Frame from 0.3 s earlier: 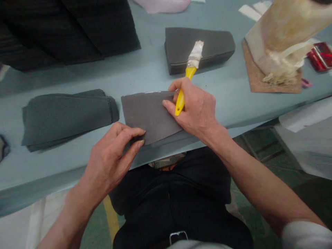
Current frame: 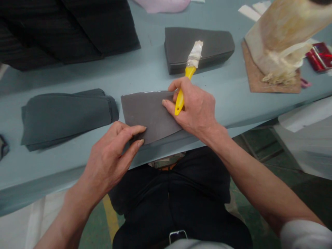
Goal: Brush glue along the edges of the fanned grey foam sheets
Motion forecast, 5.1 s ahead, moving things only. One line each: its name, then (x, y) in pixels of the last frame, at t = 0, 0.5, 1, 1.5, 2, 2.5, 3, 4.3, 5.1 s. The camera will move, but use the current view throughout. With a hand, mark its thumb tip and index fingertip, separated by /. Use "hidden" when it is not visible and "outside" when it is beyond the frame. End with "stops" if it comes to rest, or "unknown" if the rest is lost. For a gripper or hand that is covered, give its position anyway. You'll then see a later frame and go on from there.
left hand: (139, 142)/(145, 131) (139, 141)/(142, 141) (140, 141)/(143, 134) (139, 143)/(145, 133) (139, 143)/(140, 141) (139, 143)/(144, 134) (123, 142)/(110, 153) (150, 101)/(151, 84) (124, 151)/(111, 161)

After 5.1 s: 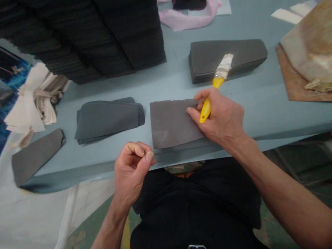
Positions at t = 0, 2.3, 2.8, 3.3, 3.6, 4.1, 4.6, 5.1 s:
yellow-handled glue brush: (216, 87) (299, 92) (289, 94) (270, 97) (260, 100) (254, 100) (253, 102) (251, 103)
stack of grey foam sheets: (184, 123) hidden (221, 111) (209, 115) (206, 115) (193, 119) stops
right hand: (190, 109)/(195, 100) (296, 95)/(274, 95) (279, 100)/(268, 96) (261, 102)/(251, 99) (247, 101)/(243, 100) (236, 102)/(235, 100) (237, 99)/(233, 99) (233, 100)/(232, 97)

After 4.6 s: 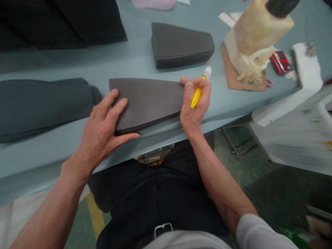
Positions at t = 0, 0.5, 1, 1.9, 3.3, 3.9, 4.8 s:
yellow-handled glue brush: (201, 87) (200, 89) (200, 89) (217, 92) (222, 94) (222, 94) (215, 94)
stack of grey foam sheets: (149, 103) (150, 103) (148, 101) (157, 101) (145, 102) (147, 100) (150, 102)
left hand: (137, 136)/(125, 100) (135, 134)/(127, 99) (130, 130)/(123, 96) (163, 125)/(163, 70) (166, 115)/(171, 70) (169, 117)/(173, 72) (149, 103)/(149, 87)
right hand: (189, 84)/(188, 85) (187, 85)/(187, 84) (186, 84)/(186, 85) (203, 93)/(201, 89) (212, 94)/(205, 91) (210, 95)/(204, 91) (201, 94)/(200, 93)

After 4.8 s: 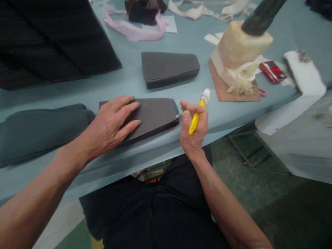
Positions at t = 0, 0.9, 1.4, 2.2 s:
yellow-handled glue brush: (200, 111) (192, 111) (189, 109) (161, 107)
left hand: (137, 123)/(140, 106) (141, 124)/(142, 111) stops
right hand: (185, 112)/(186, 110) (173, 112)/(181, 109) (172, 111)/(180, 108) (149, 118)/(147, 114)

